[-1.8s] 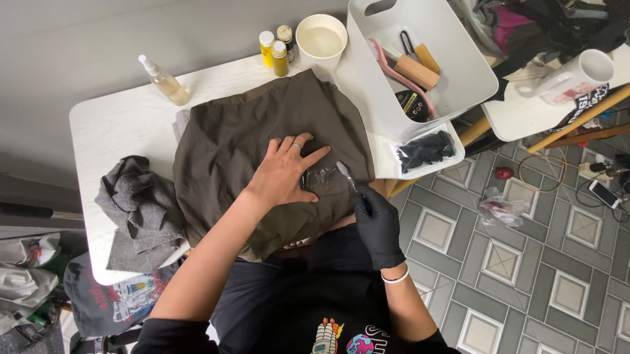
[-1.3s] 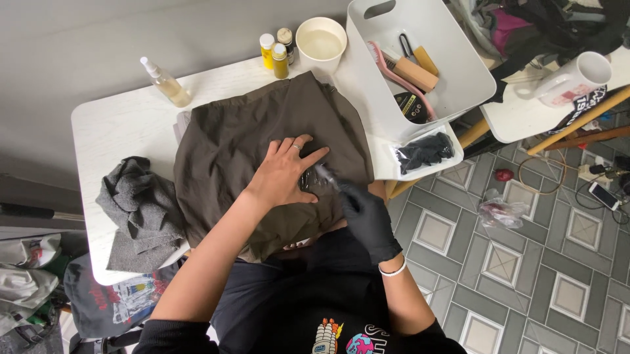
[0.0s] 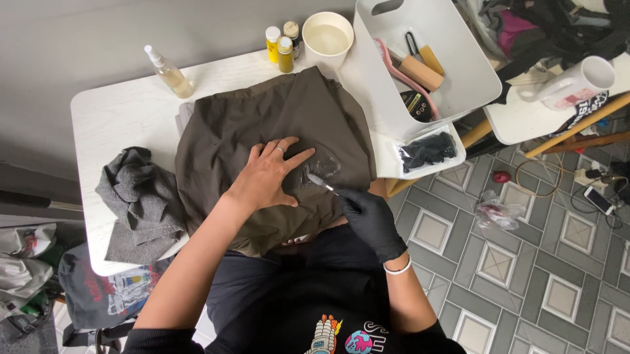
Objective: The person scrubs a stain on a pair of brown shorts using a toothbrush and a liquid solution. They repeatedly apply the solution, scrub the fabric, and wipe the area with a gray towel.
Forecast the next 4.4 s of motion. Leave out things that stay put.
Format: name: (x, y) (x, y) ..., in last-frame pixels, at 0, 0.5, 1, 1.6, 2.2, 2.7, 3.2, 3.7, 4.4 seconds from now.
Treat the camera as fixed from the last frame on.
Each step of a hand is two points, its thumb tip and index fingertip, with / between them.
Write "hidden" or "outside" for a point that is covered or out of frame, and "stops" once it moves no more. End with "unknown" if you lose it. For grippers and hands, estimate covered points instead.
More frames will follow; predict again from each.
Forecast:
toothbrush: (327, 186) (344, 167) (328, 108) (330, 106) (333, 107) (328, 109) (332, 106) (330, 108) (327, 110)
gray towel: (140, 203) (140, 203) (152, 209) (135, 188) (212, 195) (195, 198) (209, 192) (193, 195) (203, 196)
left hand: (292, 207)/(309, 152) (281, 175)/(277, 138) (144, 181)/(109, 158) (144, 157)/(138, 146) (334, 182)/(338, 166) (293, 215)/(290, 205) (328, 175)/(335, 161) (276, 192)/(277, 179) (316, 189)/(317, 180)
right hand: (343, 191)/(345, 175) (354, 181)/(353, 166) (341, 129)/(337, 117) stops

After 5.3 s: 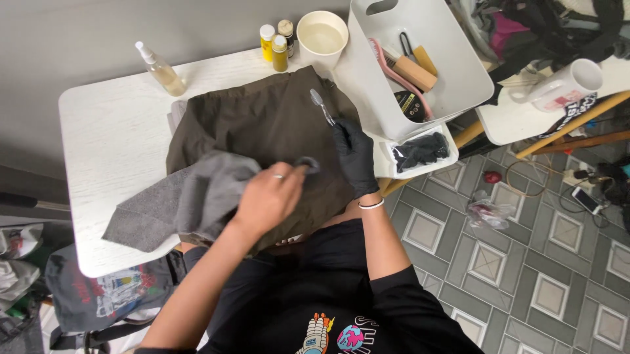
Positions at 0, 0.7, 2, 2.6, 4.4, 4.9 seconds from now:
toothbrush: (325, 110) (326, 113) (371, 169) (376, 173) hidden (344, 147)
gray towel: (192, 199) (145, 199) (87, 203) stops
brown shorts: (266, 150) (266, 150) (266, 161) (269, 169) (284, 180) (231, 225)
left hand: (300, 182)/(303, 170) (212, 211)/(200, 215) (215, 246)/(212, 257) (231, 245)/(214, 229) (213, 126)/(199, 153) (109, 221)/(115, 217)
right hand: (337, 125)/(335, 119) (338, 126)/(335, 121) (359, 180)/(367, 178) (355, 185)/(364, 174) unknown

